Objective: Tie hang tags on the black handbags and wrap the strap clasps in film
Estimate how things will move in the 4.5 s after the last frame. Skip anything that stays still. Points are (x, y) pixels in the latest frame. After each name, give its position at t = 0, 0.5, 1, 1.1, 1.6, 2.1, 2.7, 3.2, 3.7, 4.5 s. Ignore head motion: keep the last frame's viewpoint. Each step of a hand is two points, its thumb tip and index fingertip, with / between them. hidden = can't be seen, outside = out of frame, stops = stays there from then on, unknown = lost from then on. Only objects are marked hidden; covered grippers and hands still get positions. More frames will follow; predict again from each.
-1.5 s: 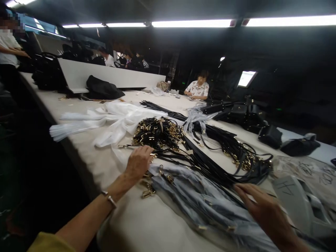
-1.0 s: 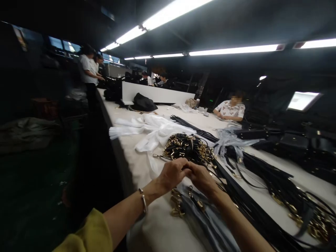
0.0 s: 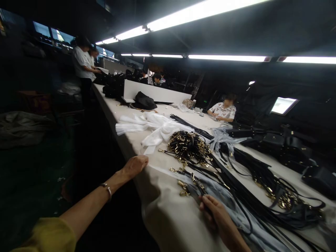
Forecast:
black strap with gold clasps: (218, 196) (241, 211) (237, 203) (233, 211) (256, 249) (243, 249) outside outside outside (217, 245)
long translucent film sleeve: (149, 154) (137, 152) (138, 157) (138, 159) (145, 163) (139, 186) (128, 195) (134, 190) (131, 193) (138, 192)
left hand: (146, 162)/(147, 165) (149, 171)/(158, 165) (185, 177)/(185, 180) (182, 174)/(182, 177) (171, 177)/(165, 175) (166, 226)/(162, 228) (147, 242)/(151, 246) (136, 234)/(134, 241) (148, 251)/(147, 247) (136, 231)/(139, 239)
right hand: (200, 196)/(199, 202) (227, 196)/(218, 196) (223, 202)/(224, 203) (223, 207)/(223, 204) (235, 193)/(226, 198) (166, 225)/(165, 216) (160, 229)/(155, 248) (168, 236)/(164, 249) (147, 238)/(154, 249) (160, 246)/outside

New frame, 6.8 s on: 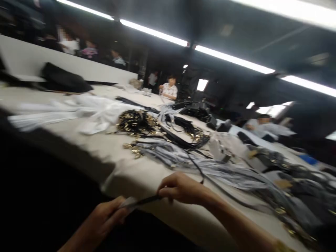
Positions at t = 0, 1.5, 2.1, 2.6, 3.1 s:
black strap with gold clasps: (198, 170) (172, 173) (186, 185) (196, 191) (197, 183)
long translucent film sleeve: (128, 204) hidden hidden (144, 223) (145, 221)
right hand: (159, 195)/(157, 198) (121, 223)/(131, 215) (139, 235)/(127, 242) (148, 244)/(140, 244) (162, 221)/(161, 225)

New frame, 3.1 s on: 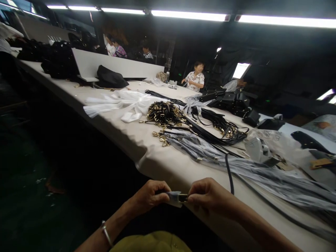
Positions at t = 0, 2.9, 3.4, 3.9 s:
black strap with gold clasps: (230, 179) (221, 142) (187, 163) (192, 156)
long translucent film sleeve: (174, 198) (212, 149) (187, 163) (192, 156)
left hand: (169, 198)/(170, 199) (161, 217)/(169, 202) (147, 148)/(142, 147) (189, 138)/(188, 128)

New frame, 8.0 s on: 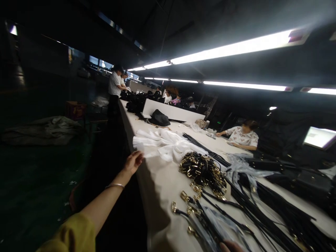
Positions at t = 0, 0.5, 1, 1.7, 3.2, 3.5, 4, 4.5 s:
long translucent film sleeve: (150, 154) hidden hidden outside outside outside outside outside

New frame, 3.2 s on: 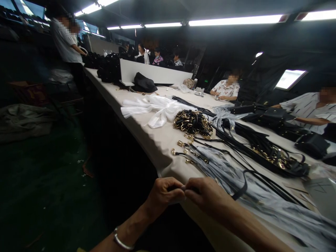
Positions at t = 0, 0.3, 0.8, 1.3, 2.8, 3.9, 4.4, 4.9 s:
black strap with gold clasps: (243, 188) (244, 184) (246, 184) (274, 206) (275, 208) hidden hidden hidden
long translucent film sleeve: (176, 193) (183, 200) (182, 188) (191, 194) (196, 206) (156, 194) (111, 208) (137, 166)
left hand: (185, 191)/(185, 190) (186, 200)/(182, 193) (182, 188)/(177, 193) (193, 196)/(190, 197) (202, 213)/(202, 205) (169, 184)/(165, 192) (120, 188)/(122, 191) (155, 100)/(156, 105)
right hand: (189, 193)/(186, 194) (192, 202)/(181, 193) (195, 193)/(189, 192) (213, 201)/(209, 207) (221, 213)/(223, 227) unknown

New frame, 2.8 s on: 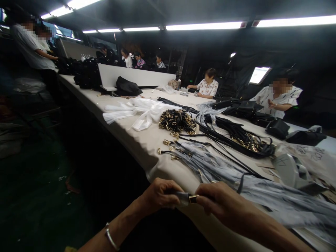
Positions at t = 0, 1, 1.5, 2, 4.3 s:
black strap with gold clasps: (241, 185) hidden hidden hidden (189, 151)
long translucent film sleeve: (182, 198) (144, 196) (96, 219) (111, 168) (189, 151)
left hand: (182, 203)/(184, 196) (153, 182)/(152, 191) (103, 195)/(107, 198) (104, 102)/(114, 107) (151, 129)/(152, 131)

